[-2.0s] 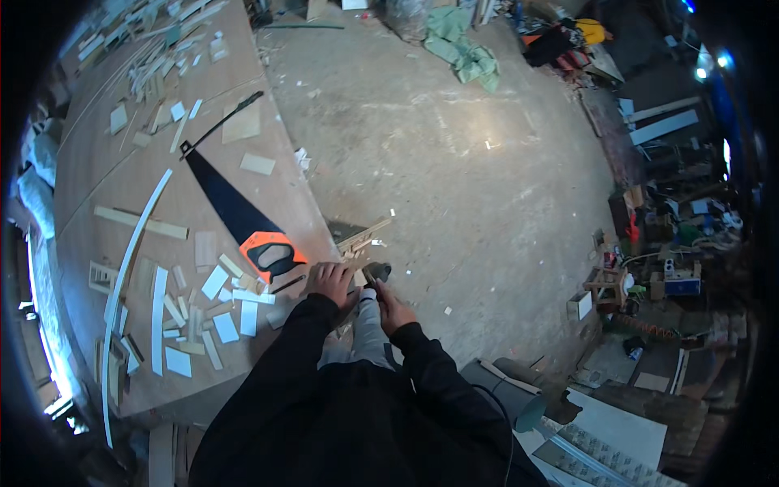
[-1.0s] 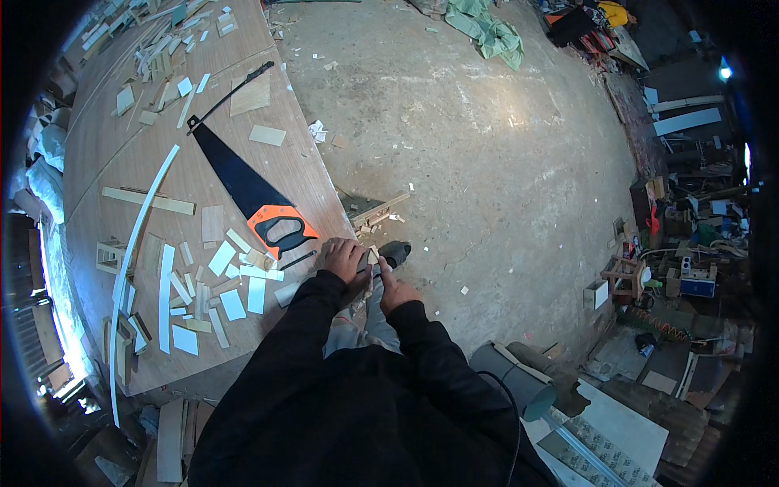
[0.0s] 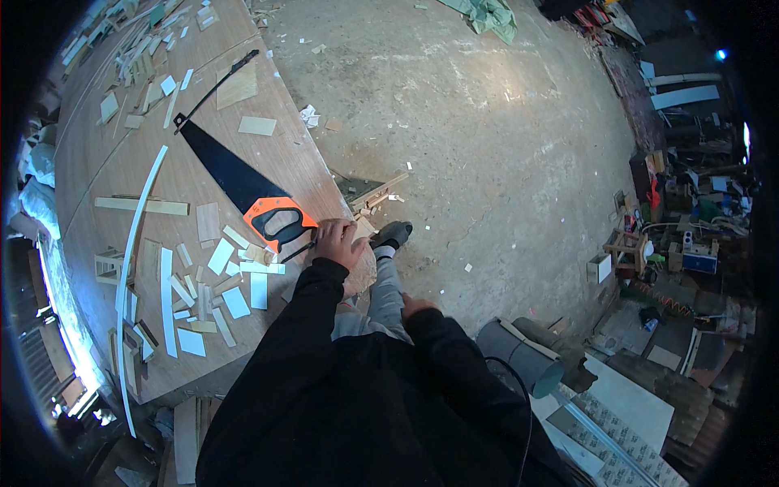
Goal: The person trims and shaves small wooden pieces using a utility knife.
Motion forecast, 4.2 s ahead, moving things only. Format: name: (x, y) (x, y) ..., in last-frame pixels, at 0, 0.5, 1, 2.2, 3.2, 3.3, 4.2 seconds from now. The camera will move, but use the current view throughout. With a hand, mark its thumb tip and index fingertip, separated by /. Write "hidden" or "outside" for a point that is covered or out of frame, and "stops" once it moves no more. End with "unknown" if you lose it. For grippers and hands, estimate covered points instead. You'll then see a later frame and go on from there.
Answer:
red utility knife: (408, 257) (450, 275) (466, 257) (491, 287) (468, 272) (465, 279) (398, 259)
flat white-faced wooden strip: (363, 229) (352, 229) (367, 234) (478, 319) (375, 264) (370, 258) (363, 252)
left hand: (364, 244)/(355, 229) (357, 243)/(348, 224) (376, 243)/(363, 218) (486, 336)/(485, 301) (382, 276)/(370, 253) (374, 269)/(365, 247) (368, 262)/(359, 242)
right hand: (405, 306)/(403, 291) (449, 291)/(455, 271) (460, 271)/(475, 249) (483, 309)/(472, 296) (467, 288)/(461, 278) (465, 295)/(459, 286) (408, 277)/(402, 250)

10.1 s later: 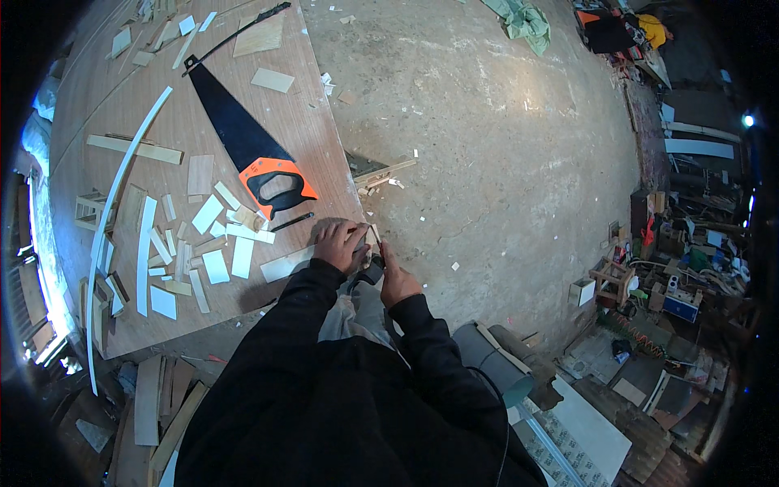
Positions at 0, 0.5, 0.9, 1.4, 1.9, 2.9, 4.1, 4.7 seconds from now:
right hand: (387, 276)/(388, 238) (385, 272)/(386, 239) (385, 272)/(387, 238) (383, 278)/(385, 239) (385, 273)/(387, 239) (380, 279)/(384, 237) (380, 286)/(383, 249) (383, 289)/(383, 253)

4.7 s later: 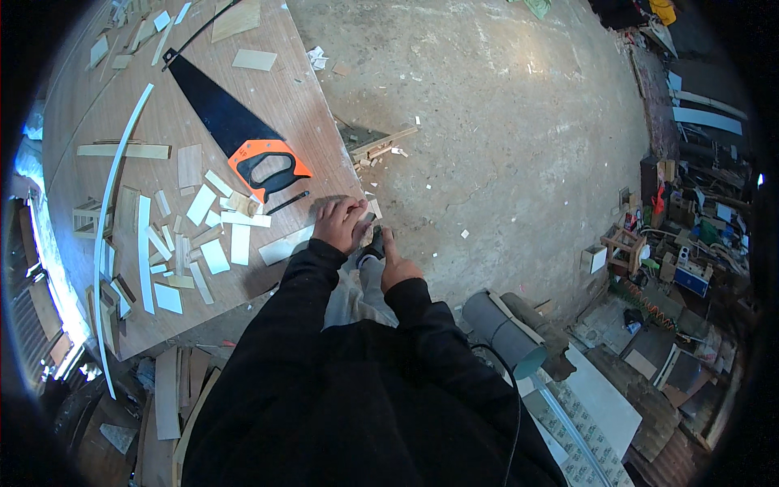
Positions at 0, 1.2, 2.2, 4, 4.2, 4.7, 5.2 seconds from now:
red utility knife: (383, 229) (400, 228) (384, 211) (419, 288) (473, 285) (482, 329) (551, 407)
flat white-faced wooden strip: (371, 211) (373, 208) (373, 209) (374, 208) (369, 204) (385, 213) (494, 410)
left hand: (368, 222)/(365, 203) (369, 220)/(367, 199) (373, 220)/(369, 201) (373, 220)/(372, 201) (369, 216)/(365, 195) (387, 219)/(378, 211) (483, 410)/(498, 411)
right hand: (389, 266)/(387, 228) (404, 252)/(408, 217) (388, 251)/(392, 209) (419, 303)/(423, 272) (464, 303)/(480, 280) (474, 340)/(489, 328) (523, 416)/(536, 406)

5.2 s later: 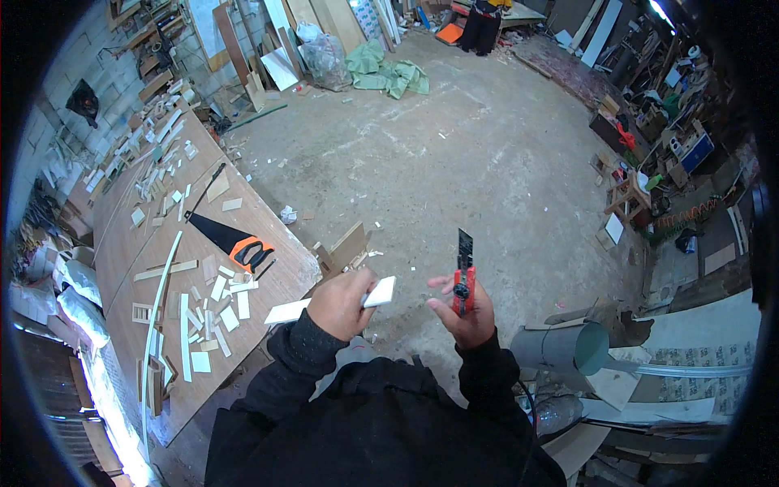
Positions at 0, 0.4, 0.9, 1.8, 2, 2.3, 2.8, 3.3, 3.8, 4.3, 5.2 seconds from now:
red utility knife: (464, 278) (455, 309) (482, 298) (465, 298) (460, 294) (439, 283) (381, 277) (326, 255) (325, 256) (322, 254) (332, 264)
flat white-faced wooden strip: (376, 293) (402, 333) (416, 326) (328, 291) (318, 280) (315, 264) (314, 256) stops
left hand: (370, 301)/(368, 284) (394, 337)/(395, 323) (412, 342)/(410, 332) (334, 306)/(322, 283) (322, 290)/(310, 274) (315, 276)/(308, 260) (316, 264)/(307, 250) stops
right hand: (433, 300)/(442, 284) (426, 329)/(442, 319) (441, 331)/(459, 316) (451, 314)/(451, 322) (449, 308)/(450, 313) (431, 297)/(430, 297) (377, 290)/(378, 283) (339, 268)/(330, 250) (337, 268)/(327, 250) (335, 268)/(324, 249) (342, 286)/(337, 265)

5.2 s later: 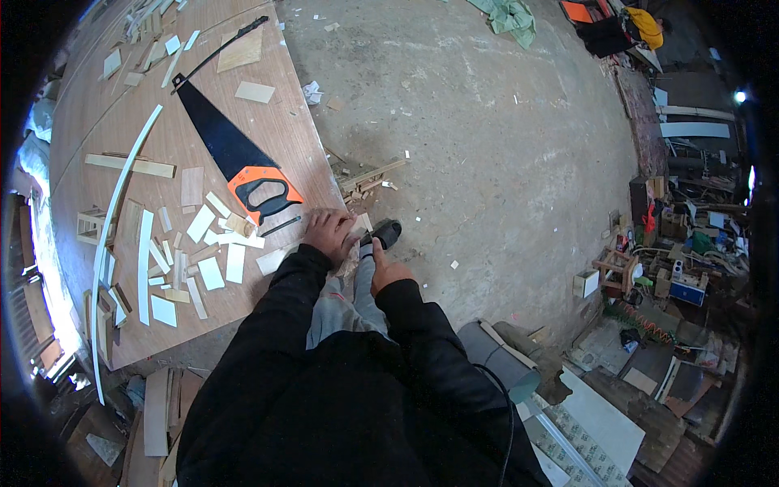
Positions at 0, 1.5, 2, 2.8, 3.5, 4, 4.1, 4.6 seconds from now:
red utility knife: (374, 240) (368, 225) (367, 225) (364, 223) (365, 229) (432, 305) (446, 290) (368, 231)
flat white-faced wooden strip: (360, 226) (356, 223) (357, 223) (354, 225) (356, 223) (351, 214) (351, 215) (354, 225)
right hand: (377, 278)/(378, 243) (375, 256)/(372, 222) (378, 259)/(372, 222) (366, 250)/(369, 219) (367, 258)/(369, 232) (433, 329)/(436, 301) (447, 312)/(451, 283) (374, 256)/(373, 223)

